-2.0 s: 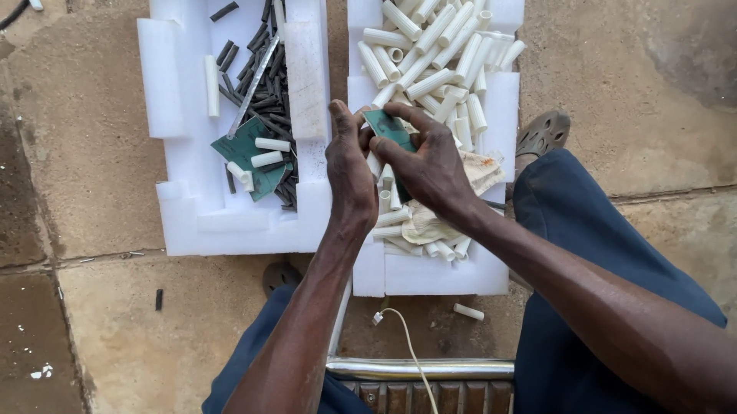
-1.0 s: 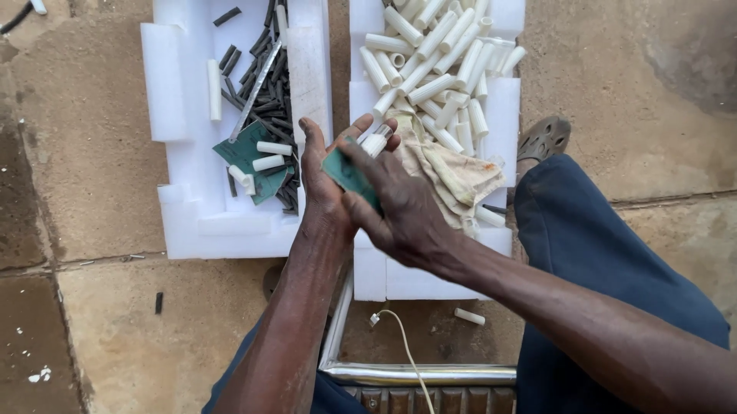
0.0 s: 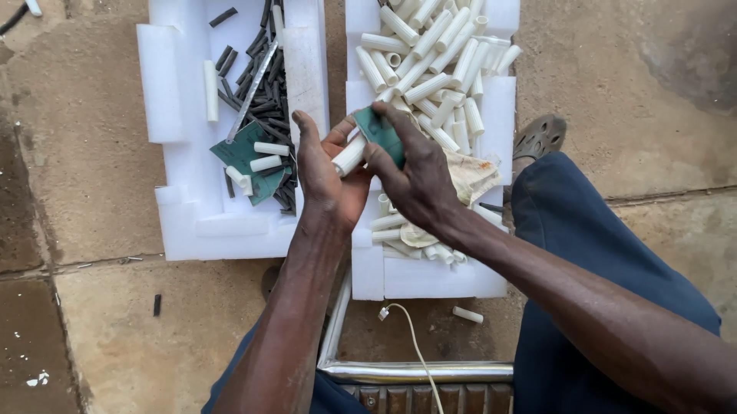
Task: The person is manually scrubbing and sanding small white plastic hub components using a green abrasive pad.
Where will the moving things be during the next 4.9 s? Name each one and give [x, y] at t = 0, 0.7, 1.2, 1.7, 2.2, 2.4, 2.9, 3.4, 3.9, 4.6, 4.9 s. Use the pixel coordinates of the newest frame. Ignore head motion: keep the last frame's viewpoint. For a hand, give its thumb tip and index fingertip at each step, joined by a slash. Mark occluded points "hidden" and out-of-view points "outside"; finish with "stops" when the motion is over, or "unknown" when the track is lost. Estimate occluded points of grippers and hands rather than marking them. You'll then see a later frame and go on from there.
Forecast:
green abrasive pad: [379, 133] [348, 172] [383, 136] [377, 137] [353, 171] [351, 170] [388, 134] [365, 153] [382, 132] [389, 133] [370, 148]
white plastic tube: [350, 155] [370, 140] [373, 165] [345, 151] [361, 137] [368, 138] [379, 160] [344, 161] [353, 153] [378, 158] [341, 154]
left hand: [296, 113]/[365, 110] [299, 116]/[369, 114] [333, 104]/[359, 109] [283, 113]/[348, 108] [289, 118]/[357, 114] [295, 112]/[363, 112] [347, 111]/[373, 114] [295, 116]/[366, 113] [297, 113]/[368, 112] [342, 106]/[377, 116] [288, 110]/[359, 108]
right hand: [368, 146]/[372, 101] [340, 194]/[337, 140] [376, 154]/[375, 118] [367, 147]/[368, 106] [343, 190]/[337, 138] [344, 188]/[340, 138] [381, 150]/[382, 117] [353, 173]/[359, 121] [372, 139]/[379, 99] [380, 147]/[385, 117] [359, 163]/[362, 117]

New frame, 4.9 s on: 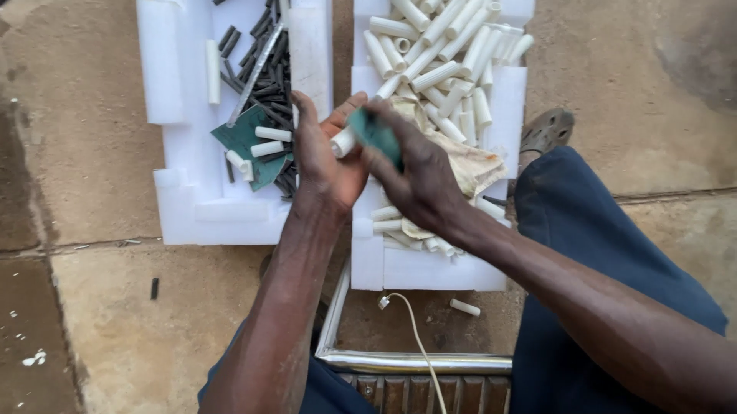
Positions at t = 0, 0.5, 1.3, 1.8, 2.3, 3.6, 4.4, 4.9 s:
green abrasive pad: [375, 136] [354, 155] [399, 125] [389, 121] [359, 152] [374, 135] [382, 126] [394, 127]
white plastic tube: [344, 141] [374, 125] [363, 133] [356, 138] [375, 122] [354, 152] [352, 146] [389, 153]
left hand: [291, 94]/[365, 95] [292, 101]/[369, 98] [372, 89]/[398, 106] [301, 97]/[360, 97] [298, 97]/[363, 97] [310, 95]/[370, 101] [302, 100]/[368, 101] [363, 81]/[369, 88]
right hand: [364, 151]/[368, 103] [344, 178]/[347, 120] [378, 132]/[392, 105] [379, 128]/[384, 92] [350, 176]/[351, 118] [361, 153]/[367, 103] [368, 138]/[372, 98] [380, 130]/[388, 112]

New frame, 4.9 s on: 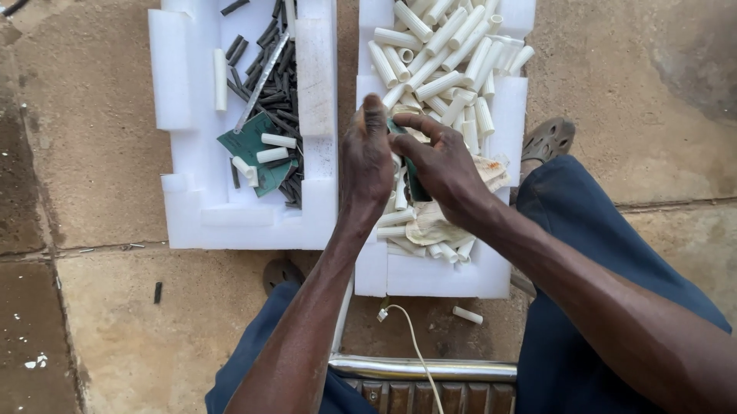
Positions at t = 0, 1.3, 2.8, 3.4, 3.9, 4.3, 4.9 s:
green abrasive pad: [400, 136] [367, 174] [383, 207] [406, 83] [377, 136] [364, 153] [408, 127]
white plastic tube: [395, 161] [270, 131] stops
white plastic tube: hidden hidden hidden [376, 93] [351, 119] [351, 134] [353, 137]
left hand: [372, 91]/[376, 97] [121, 374]/[141, 355] unknown
right hand: [387, 138]/[394, 121] [365, 193]/[367, 147] [382, 218]/[391, 194] [403, 116]/[396, 82] [368, 165]/[362, 129] [344, 155]/[351, 157] [392, 145]/[391, 153]

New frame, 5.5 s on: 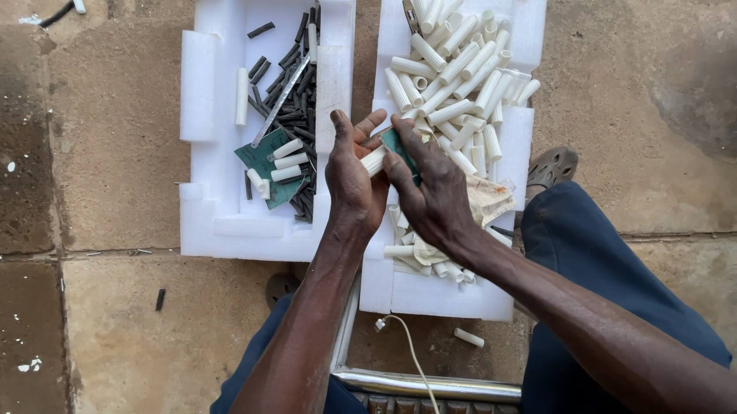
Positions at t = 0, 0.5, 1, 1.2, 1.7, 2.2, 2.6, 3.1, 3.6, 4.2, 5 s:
green abrasive pad: [398, 149] [389, 160] [415, 140] [423, 152] [395, 169] [388, 177] [404, 131] [420, 164] [399, 165] [387, 179] [391, 181]
white plastic tube: [373, 161] [385, 157] [395, 166] [406, 172] [373, 165] [407, 152] [396, 160] [396, 166] [379, 173] [385, 160] hidden
left hand: [329, 115]/[384, 112] [333, 124]/[384, 121] [365, 111]/[378, 104] [384, 111]/[383, 105] [342, 113]/[370, 120] [358, 114]/[376, 117] [365, 112]/[375, 107] [367, 115]/[377, 120] [351, 118]/[380, 125] [343, 126]/[379, 129] [356, 111]/[361, 113]
right hand: [385, 164]/[389, 120] [387, 166]/[385, 126] [400, 139]/[411, 112] [406, 146]/[418, 121] [379, 169]/[387, 123] [382, 179]/[382, 136] [408, 139]/[402, 119] [410, 138]/[420, 116] [383, 165]/[386, 133] [378, 170]/[377, 136] [381, 159]/[386, 118]

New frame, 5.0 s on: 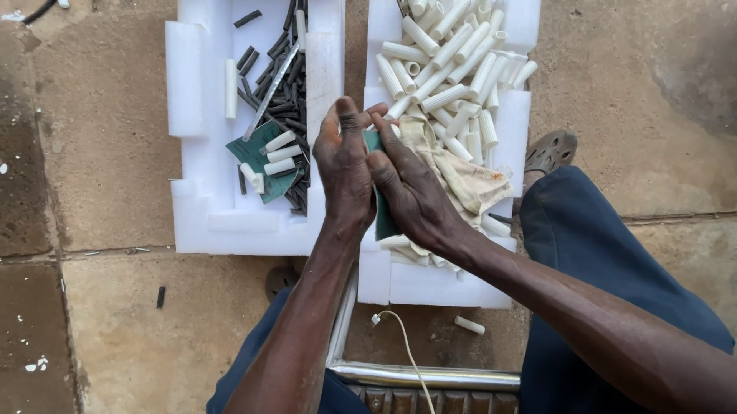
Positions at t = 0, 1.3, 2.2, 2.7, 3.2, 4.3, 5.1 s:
green abrasive pad: [378, 173] [391, 194] [375, 166] [392, 142] [399, 184] [363, 206] [396, 182]
white plastic tube: hidden [370, 176] [360, 156] [369, 160] [391, 156] [355, 159] [378, 159]
left hand: [338, 101]/[347, 103] [349, 109]/[374, 119] [291, 100]/[340, 102] [318, 97]/[347, 104] [361, 109]/[376, 123] [366, 121]/[379, 132] [363, 114]/[399, 133]
right hand: [366, 150]/[370, 107] [381, 137]/[400, 124] [365, 184]/[356, 151] [382, 152]/[376, 134] [393, 157]/[396, 151] [348, 217]/[343, 175] [384, 166]/[386, 149]

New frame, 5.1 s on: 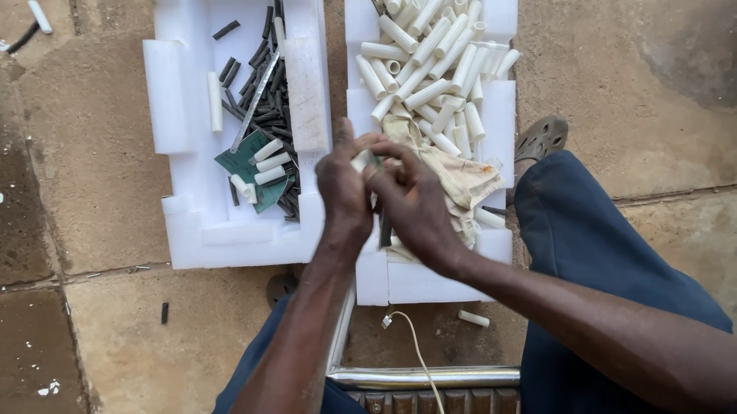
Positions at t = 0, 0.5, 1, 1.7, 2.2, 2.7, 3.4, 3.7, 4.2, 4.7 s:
green abrasive pad: [380, 184] [365, 179] [364, 175] [372, 161] [383, 148] [355, 193] [388, 170] [369, 160] [366, 173] [375, 133]
white plastic tube: [362, 162] [359, 141] [371, 137] [344, 160] [348, 157] [366, 150] [365, 164] [341, 168] [357, 156] [351, 161]
left hand: [342, 118]/[382, 134] [308, 99]/[349, 98] [309, 103]/[339, 95] [295, 104]/[330, 96] [295, 109]/[335, 90] [292, 110]/[341, 95] [305, 118]/[337, 115] [279, 110]/[326, 104] [289, 109]/[331, 100] [290, 106]/[322, 89]
right hand: [366, 169]/[368, 151] [352, 186]/[350, 140] [356, 178]/[355, 137] [350, 177]/[349, 138] [365, 167]/[364, 129] [348, 196]/[345, 153] [377, 151]/[384, 121] [355, 168]/[349, 132] [358, 177]/[351, 141] [371, 141]/[367, 111]

